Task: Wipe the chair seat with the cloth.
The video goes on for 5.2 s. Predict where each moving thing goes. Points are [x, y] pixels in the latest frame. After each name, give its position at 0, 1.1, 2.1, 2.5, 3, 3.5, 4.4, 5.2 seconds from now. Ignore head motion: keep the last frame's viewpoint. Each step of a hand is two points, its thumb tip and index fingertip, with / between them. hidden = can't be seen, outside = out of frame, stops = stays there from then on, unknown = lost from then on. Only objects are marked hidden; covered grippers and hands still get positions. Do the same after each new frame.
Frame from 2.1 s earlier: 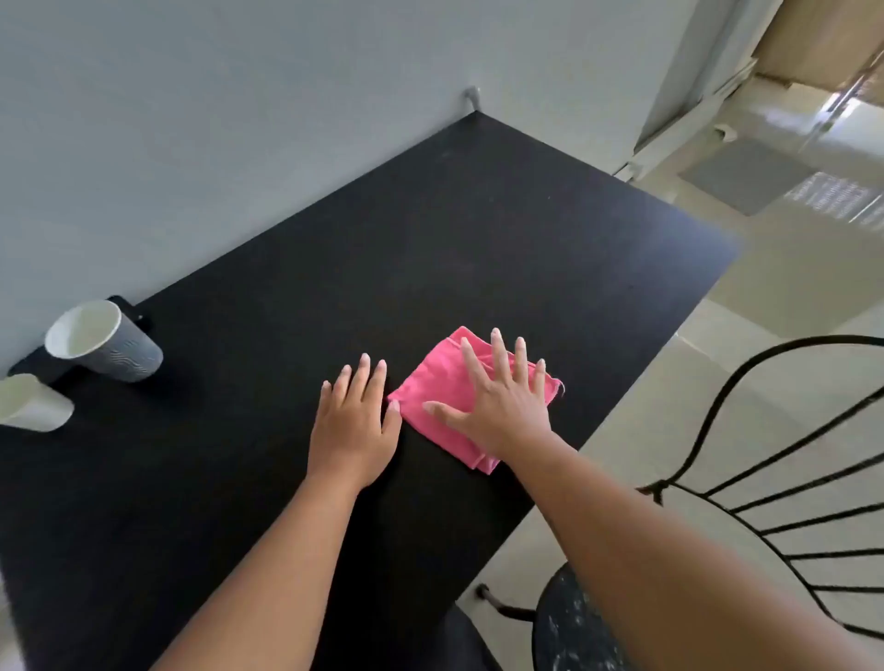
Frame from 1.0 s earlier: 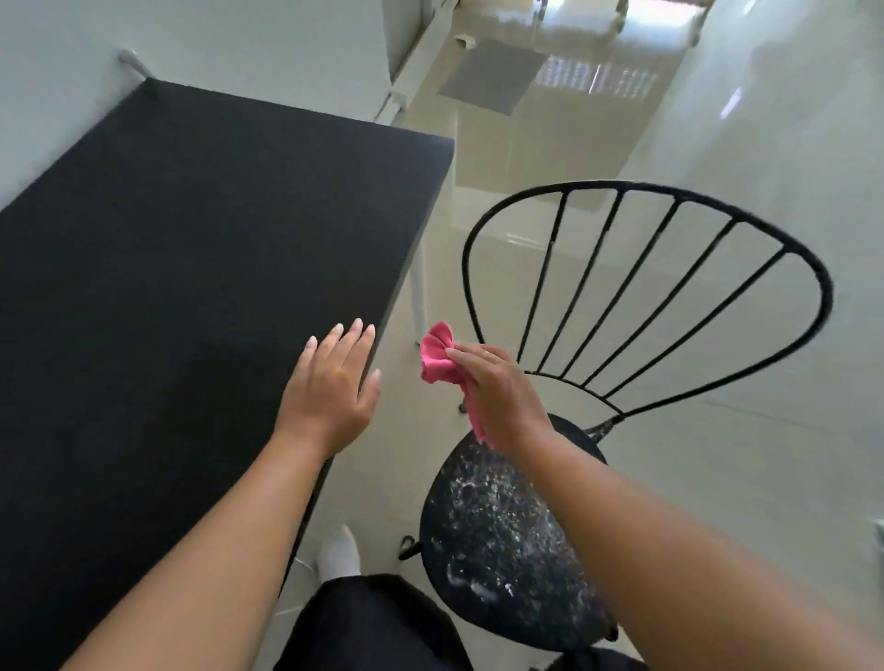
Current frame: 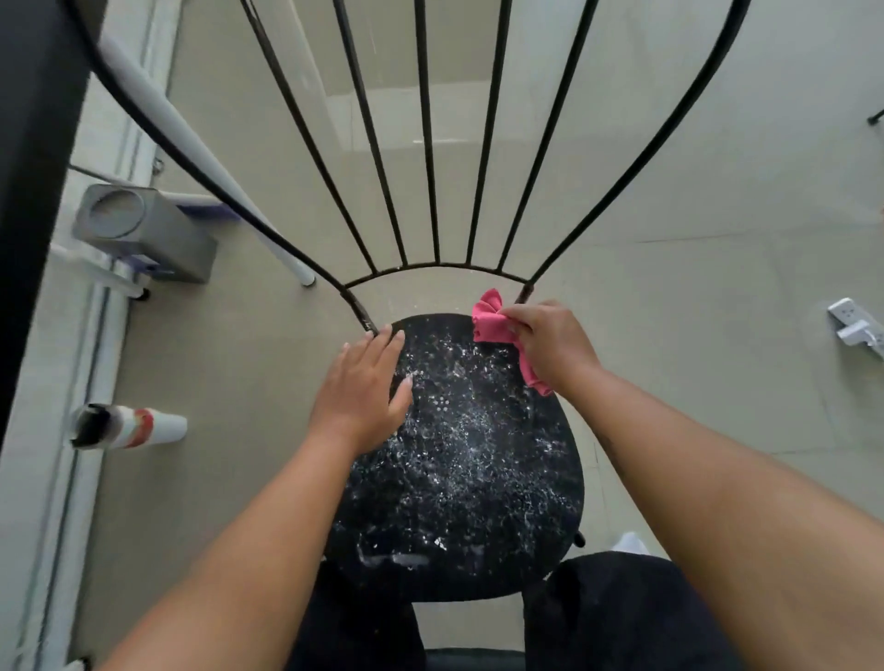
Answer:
pink cloth: [506, 333] [511, 406] [516, 473] [503, 391] [520, 426] [509, 389] [503, 371] [513, 416]
left hand: [411, 379]/[399, 328] [430, 400]/[413, 354] stops
right hand: [513, 319]/[497, 314] [497, 412]/[485, 393] [497, 488]/[487, 476] [495, 378]/[483, 371] [506, 442]/[499, 432] [501, 409]/[499, 370] [470, 388]/[477, 342] [472, 438]/[481, 389]

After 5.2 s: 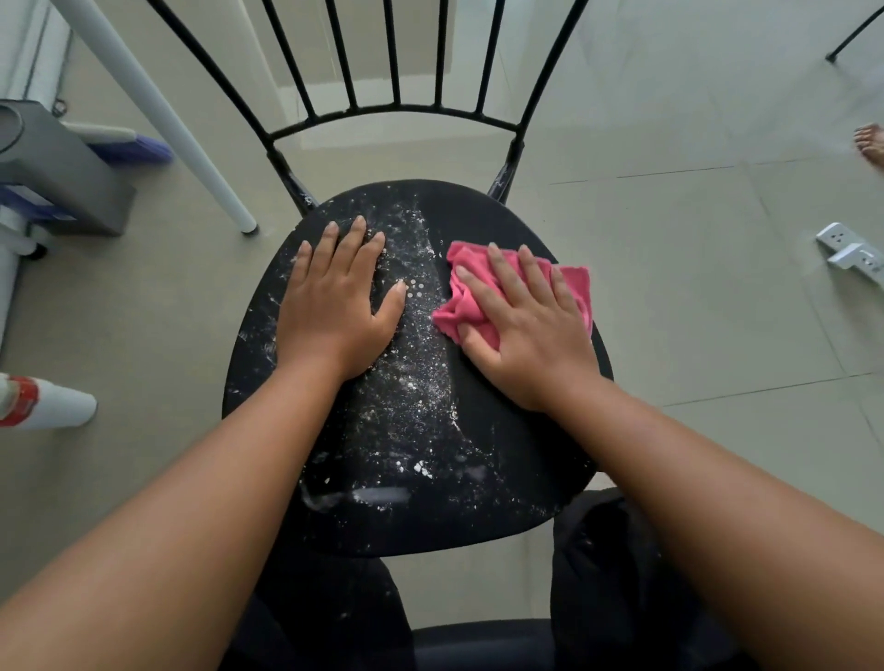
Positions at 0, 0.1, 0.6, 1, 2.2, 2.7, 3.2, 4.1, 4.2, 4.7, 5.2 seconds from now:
pink cloth: [511, 295] [497, 260] [504, 310] [521, 377] [517, 360] [489, 280] [505, 390] [315, 418] [319, 425] [352, 242] [353, 396]
left hand: [399, 282]/[375, 232] [396, 282]/[375, 232] [389, 284]/[376, 230] [394, 284]/[376, 229] [393, 282]/[377, 227] [394, 282]/[378, 230] [443, 314]/[430, 254] [398, 442]/[372, 368] [401, 453]/[372, 384] [418, 261]/[405, 214] [419, 432]/[411, 367]
right hand: [459, 323]/[466, 264] [448, 284]/[455, 228] [450, 336]/[455, 281] [463, 410]/[467, 346] [461, 389]/[466, 328] [435, 302]/[441, 251] [551, 345]/[552, 288] [455, 370]/[461, 306] [454, 370]/[460, 305] [454, 372]/[463, 308] [463, 358]/[479, 298]

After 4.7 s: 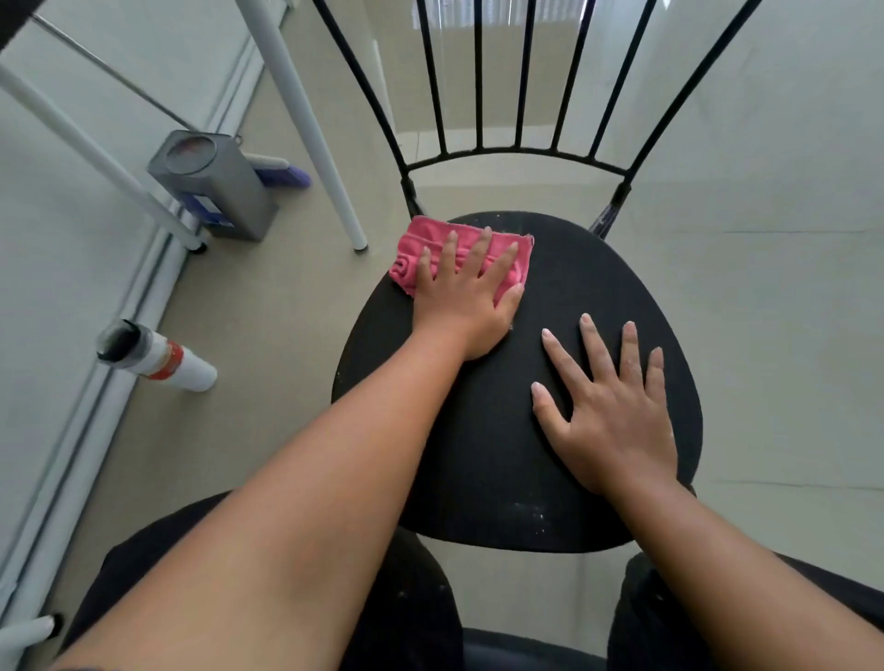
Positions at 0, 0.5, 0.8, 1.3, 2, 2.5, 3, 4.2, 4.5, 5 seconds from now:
pink cloth: [461, 259] [445, 389] [434, 399] [386, 388] [465, 262] [399, 339] [461, 422] [490, 318] [481, 459] [530, 460]
left hand: [517, 282]/[510, 240] [499, 434]/[499, 374] [475, 424]/[436, 386] [435, 384]/[383, 327] [505, 267]/[481, 216] [428, 347]/[410, 285] [488, 465]/[504, 391] [540, 334]/[517, 276] [537, 499]/[498, 413] [608, 497]/[544, 416]
right hand: [539, 386]/[554, 329] [549, 374]/[570, 322] [566, 364]/[574, 316] [564, 362]/[575, 311] [593, 346]/[620, 302] [605, 346]/[634, 302] [590, 347]/[617, 296] [604, 342]/[612, 299] stops

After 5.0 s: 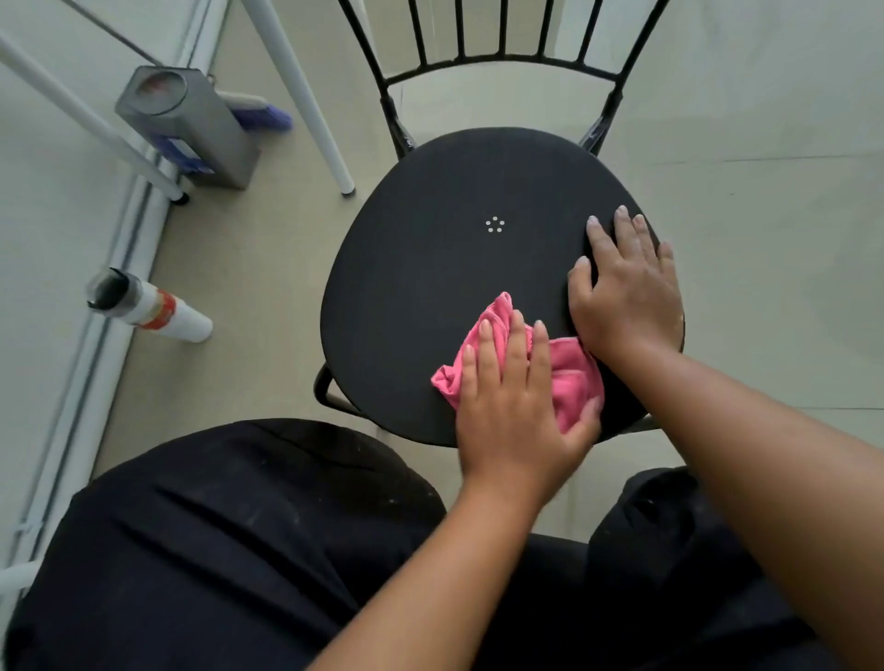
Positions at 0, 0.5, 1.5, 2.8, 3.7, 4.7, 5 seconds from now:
pink cloth: [517, 371] [452, 188] [427, 215] [507, 202] [609, 291] [607, 274] [497, 188]
left hand: [591, 401]/[530, 330] [498, 201]/[468, 141] [472, 221]/[437, 162] [554, 213]/[532, 152] [420, 285]/[416, 243] stops
right hand: [586, 258]/[601, 214] [572, 269]/[586, 222] [578, 264]/[586, 221] [587, 262]/[601, 221] [582, 274]/[604, 220] [575, 262]/[584, 214] [462, 179]/[470, 135]

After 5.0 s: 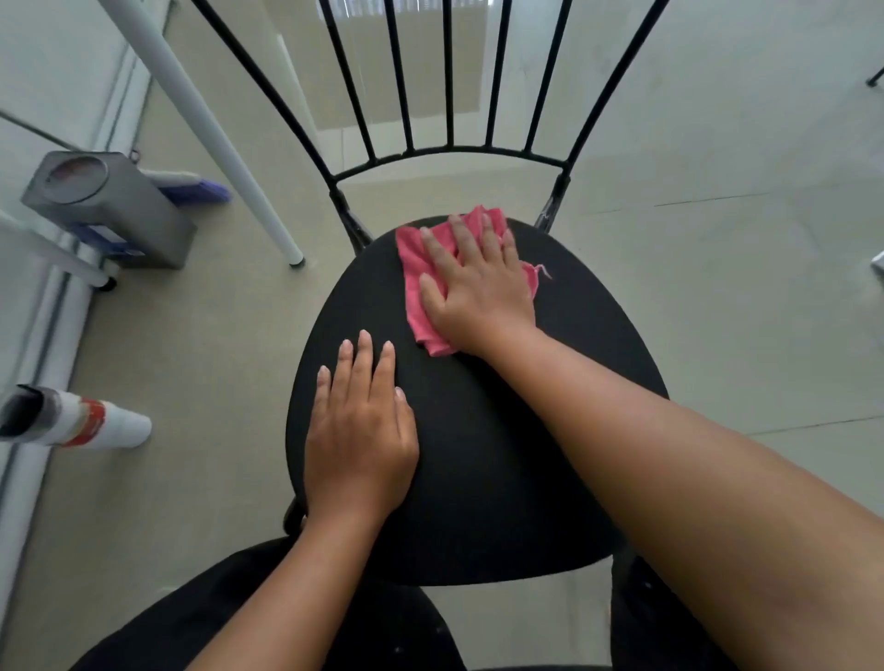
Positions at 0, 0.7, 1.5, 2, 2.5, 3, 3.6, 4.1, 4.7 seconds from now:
pink cloth: [461, 277] [525, 373] [519, 349] [409, 305] [379, 294] [354, 212] [396, 211] [382, 237] [424, 241]
left hand: [394, 394]/[380, 347] [403, 393]/[383, 342] [416, 473]/[387, 423] [386, 423]/[345, 373] [384, 424]/[350, 378] stops
right hand: [425, 273]/[427, 226] [489, 372]/[485, 314] [476, 345]/[477, 291] [364, 293]/[372, 265] [340, 258]/[360, 280] [362, 193]/[353, 181] [396, 185]/[378, 172] [381, 210]/[377, 210] [416, 204]/[407, 187]

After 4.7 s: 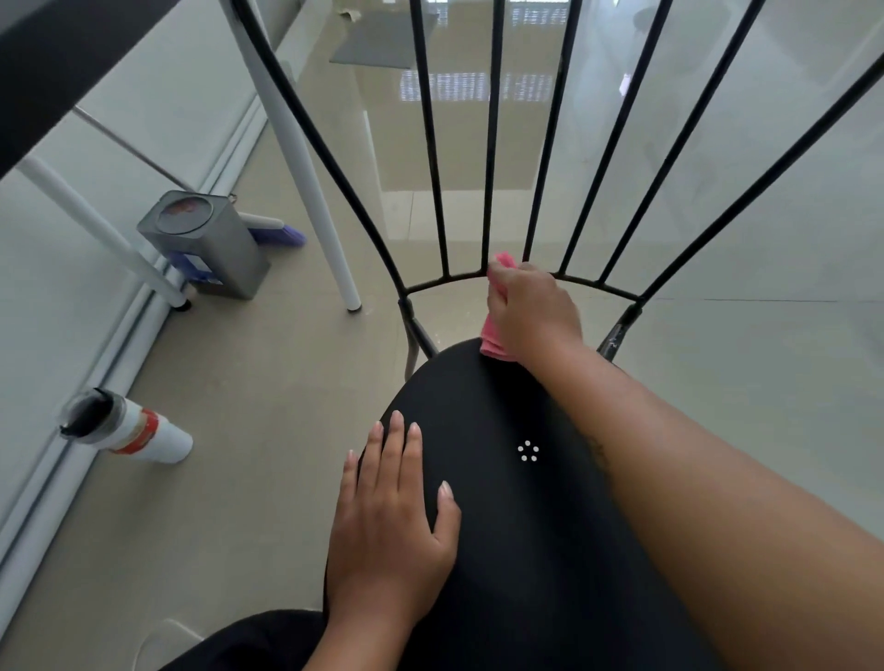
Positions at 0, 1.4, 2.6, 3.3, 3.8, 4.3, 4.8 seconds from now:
pink cloth: [499, 313] [583, 293] [646, 355] [605, 317] [622, 341] [489, 387] [585, 511]
left hand: [443, 491]/[412, 434] [480, 452]/[452, 402] [480, 453]/[450, 405] [478, 454]/[449, 407] [480, 452]/[449, 403] [459, 445]/[427, 393] [449, 446]/[438, 398]
right hand: [498, 280]/[489, 263] [599, 266]/[585, 261] [635, 337]/[608, 333] [621, 302]/[611, 273] [613, 349]/[593, 332] [475, 426]/[449, 398] [570, 577]/[538, 510]

